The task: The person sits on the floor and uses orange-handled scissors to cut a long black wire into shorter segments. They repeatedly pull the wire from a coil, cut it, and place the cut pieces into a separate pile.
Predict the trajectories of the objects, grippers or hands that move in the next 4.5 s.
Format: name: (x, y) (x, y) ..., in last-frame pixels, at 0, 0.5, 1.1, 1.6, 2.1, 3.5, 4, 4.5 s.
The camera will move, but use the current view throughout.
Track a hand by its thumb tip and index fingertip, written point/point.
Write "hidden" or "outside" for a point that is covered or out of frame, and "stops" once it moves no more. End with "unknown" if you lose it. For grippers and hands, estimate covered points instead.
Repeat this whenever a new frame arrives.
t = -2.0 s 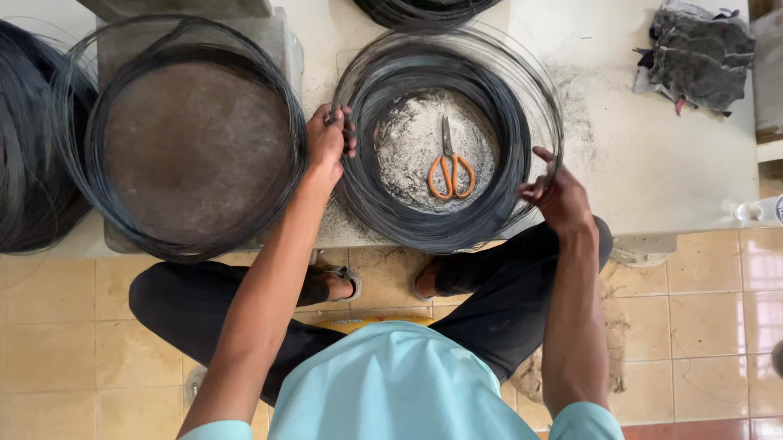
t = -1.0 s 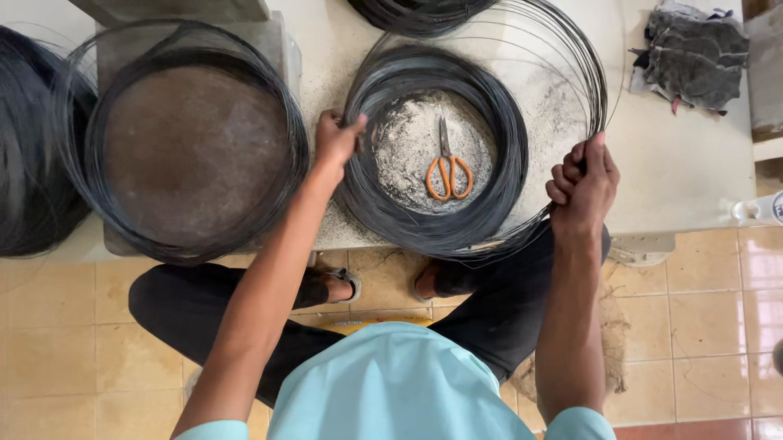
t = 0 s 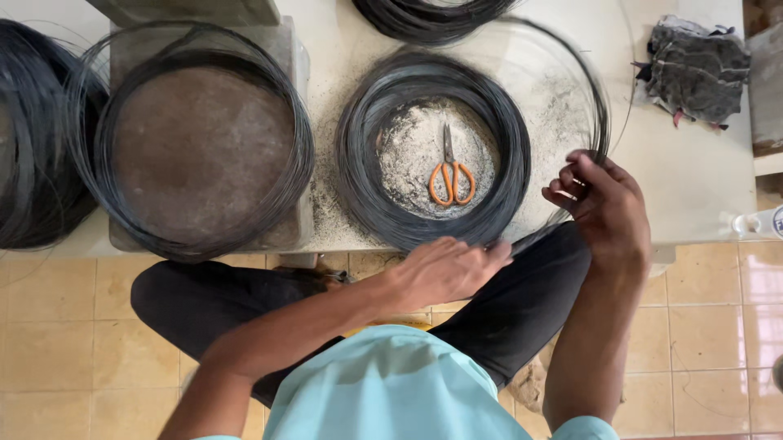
orange-handled scissors: (450, 169) (450, 169) (450, 169) (450, 169) (450, 169) (451, 164) (448, 162) (409, 159)
thin bundle of black wire loops: (483, 137) (459, 199) (455, 148) (461, 151) (459, 142) (459, 135) stops
left hand: (503, 266)/(498, 250) (434, 312)/(445, 308) (397, 256)/(394, 248) (391, 247)/(401, 244) (394, 247)/(398, 233) (402, 79)/(400, 69) (372, 84)/(370, 93) (376, 83)/(380, 92)
right hand: (579, 160)/(571, 163) (562, 141)/(537, 149) (553, 107)/(553, 120) (559, 115)/(555, 132) (555, 103)/(553, 119) (437, 188)/(461, 180) (439, 188)/(451, 188) (381, 166)/(428, 153)

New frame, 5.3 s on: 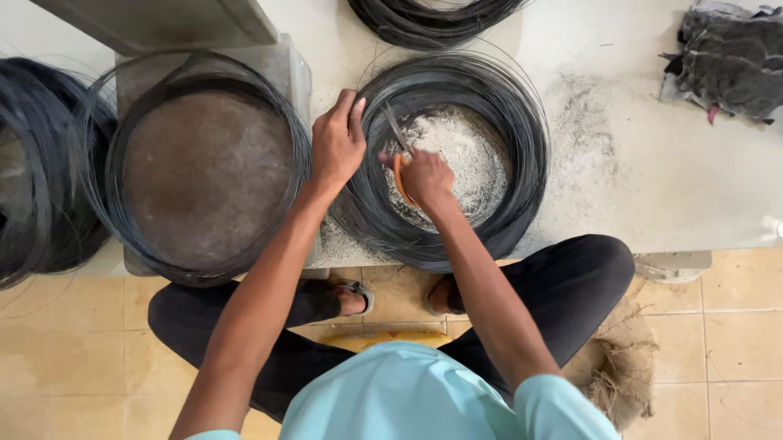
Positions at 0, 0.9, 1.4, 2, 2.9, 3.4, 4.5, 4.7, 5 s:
orange-handled scissors: (403, 152) (448, 191) (446, 179) stops
left hand: (358, 101)/(363, 101) (363, 111)/(369, 112) (371, 115)/(374, 111) (378, 117)/(385, 113) (364, 115)/(370, 116) (357, 102)/(361, 105) (360, 117)/(364, 92) (346, 108)/(351, 88) (339, 106)/(347, 94)
right hand: (390, 161)/(406, 173) (444, 210)/(454, 206) (499, 195)/(586, 185) (516, 168)/(516, 163) (507, 104)/(523, 77) (578, 104)/(557, 90) (621, 86)/(611, 70) (637, 108)/(626, 96) (624, 139)/(613, 129)

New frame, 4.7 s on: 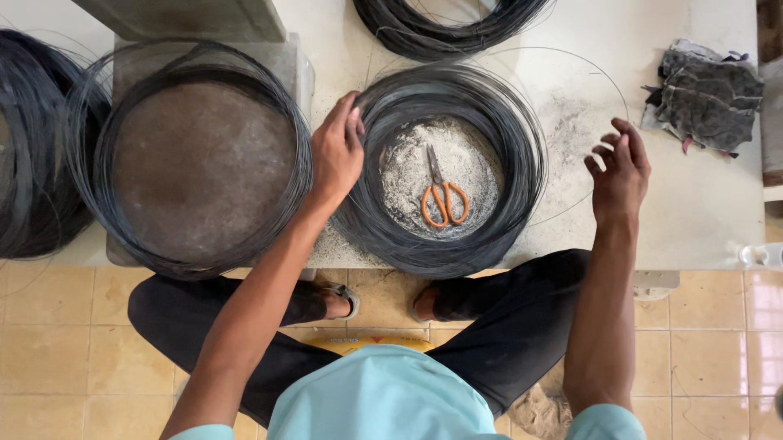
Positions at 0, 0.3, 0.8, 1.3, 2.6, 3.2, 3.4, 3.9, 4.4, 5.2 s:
thin bundle of black wire loops: (448, 166) (447, 165) (474, 131) (487, 124) (491, 176) (461, 173) (471, 176) (481, 186) (480, 171) (488, 150)
left hand: (354, 112)/(360, 94) (348, 109)/(356, 98) (360, 82)/(372, 75) (354, 72)/(366, 68) (384, 160)/(380, 156) (365, 159)/(370, 155) (367, 157)/(371, 159) (367, 176)/(375, 177) (363, 155)/(357, 154) (378, 123)/(382, 128)
right hand: (622, 135)/(614, 124) (609, 163)/(599, 153) (553, 179)/(538, 179) (579, 188)/(575, 191) (589, 193)/(591, 190) (552, 190)/(540, 188) (565, 195)/(555, 198) (628, 212)/(582, 212) (625, 219)/(584, 230) (639, 203)/(593, 222)

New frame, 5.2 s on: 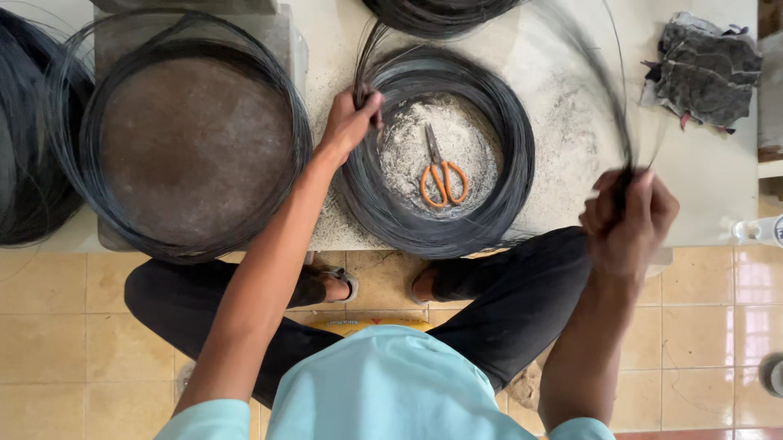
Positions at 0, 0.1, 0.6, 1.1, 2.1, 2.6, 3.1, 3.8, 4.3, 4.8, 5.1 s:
thin bundle of black wire loops: (492, 122) (493, 120) (443, 173) (433, 185) (478, 145) (482, 132) (463, 159) (441, 189) (441, 171) (454, 170) (459, 169)
left hand: (377, 98)/(381, 103) (373, 89)/(375, 98) (368, 127)/(377, 133) (351, 144)/(361, 147) (345, 120)/(358, 118) (353, 103)/(365, 105) (357, 112)/(369, 110) (372, 137)/(384, 133) (352, 138)/(363, 136) (364, 130)/(367, 115) (366, 128)/(369, 110)
right hand: (648, 172)/(599, 193) (626, 152)/(604, 175) (514, 197)/(514, 198) (473, 219)/(494, 234) (601, 182)/(595, 165) (603, 177)/(596, 164) (560, 193)/(560, 192) (493, 212)/(512, 224) (509, 214)/(500, 219) (524, 213)/(513, 217) (529, 214)/(517, 216)

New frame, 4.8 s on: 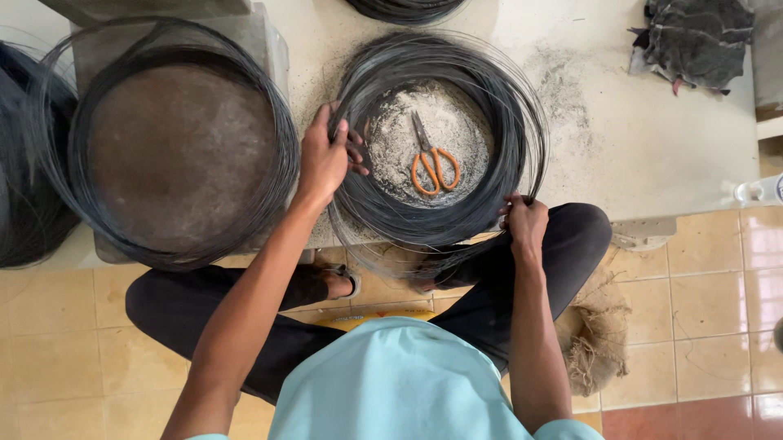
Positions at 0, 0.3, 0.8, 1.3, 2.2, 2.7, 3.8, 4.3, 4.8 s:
orange-handled scissors: (428, 155) (428, 155) (428, 155) (428, 155) (428, 155) (425, 156) (526, 242) (447, 250) (450, 253)
thin bundle of black wire loops: (438, 156) (443, 155) (458, 135) (457, 157) (450, 134) (410, 106) (421, 125) stops
left hand: (341, 123)/(343, 108) (342, 121)/(344, 103) (332, 113)/(333, 91) (343, 125)/(344, 120) (464, 257)/(476, 242) (434, 205)/(442, 187) (434, 233)/(430, 230) (428, 236)/(434, 229) (424, 239)/(440, 225)
right hand: (514, 195)/(504, 199) (519, 195)/(508, 198) (568, 157)/(553, 172) (568, 170)/(557, 172) (548, 157)/(527, 161) (419, 172)/(445, 163) (501, 238)/(520, 249) (447, 243)/(436, 265) (436, 249)/(434, 268)

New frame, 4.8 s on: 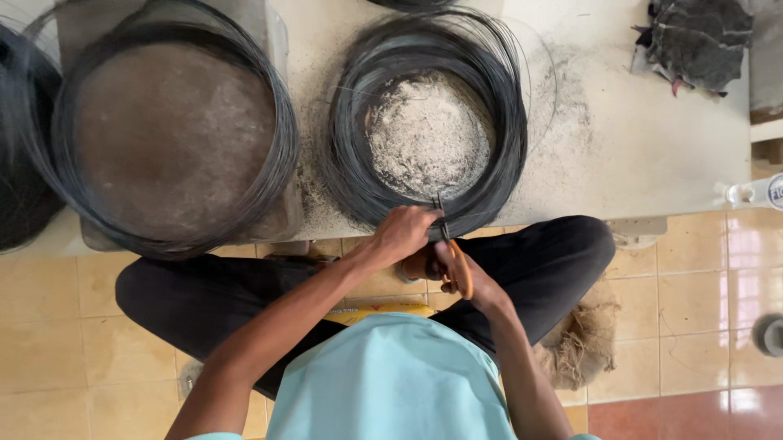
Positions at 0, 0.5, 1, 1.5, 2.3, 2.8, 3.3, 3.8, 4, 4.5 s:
orange-handled scissors: (451, 248) (439, 247) (439, 241) (440, 238) (444, 236) (442, 234) (445, 181) stops
thin bundle of black wire loops: (428, 117) (426, 117) (424, 115) (427, 117) (420, 106) (415, 105) (418, 108) (424, 120) (434, 111) (439, 114)
left hand: (424, 233)/(440, 219) (422, 230)/(438, 218) (424, 235)/(438, 217) (426, 240)/(439, 219) (423, 225)/(439, 206) (423, 225)/(436, 207) (426, 216)/(439, 203) (435, 218)/(444, 209) (455, 202)/(460, 197) (363, 182)/(361, 207)
right hand: (437, 243)/(434, 263) (429, 250)/(430, 264) (419, 235)/(426, 265) (448, 229)/(421, 247) (431, 233)/(433, 260) (434, 227)/(429, 263) (430, 213)/(436, 219) (410, 267)/(407, 225) (410, 249)/(412, 219) (407, 210)/(407, 199)

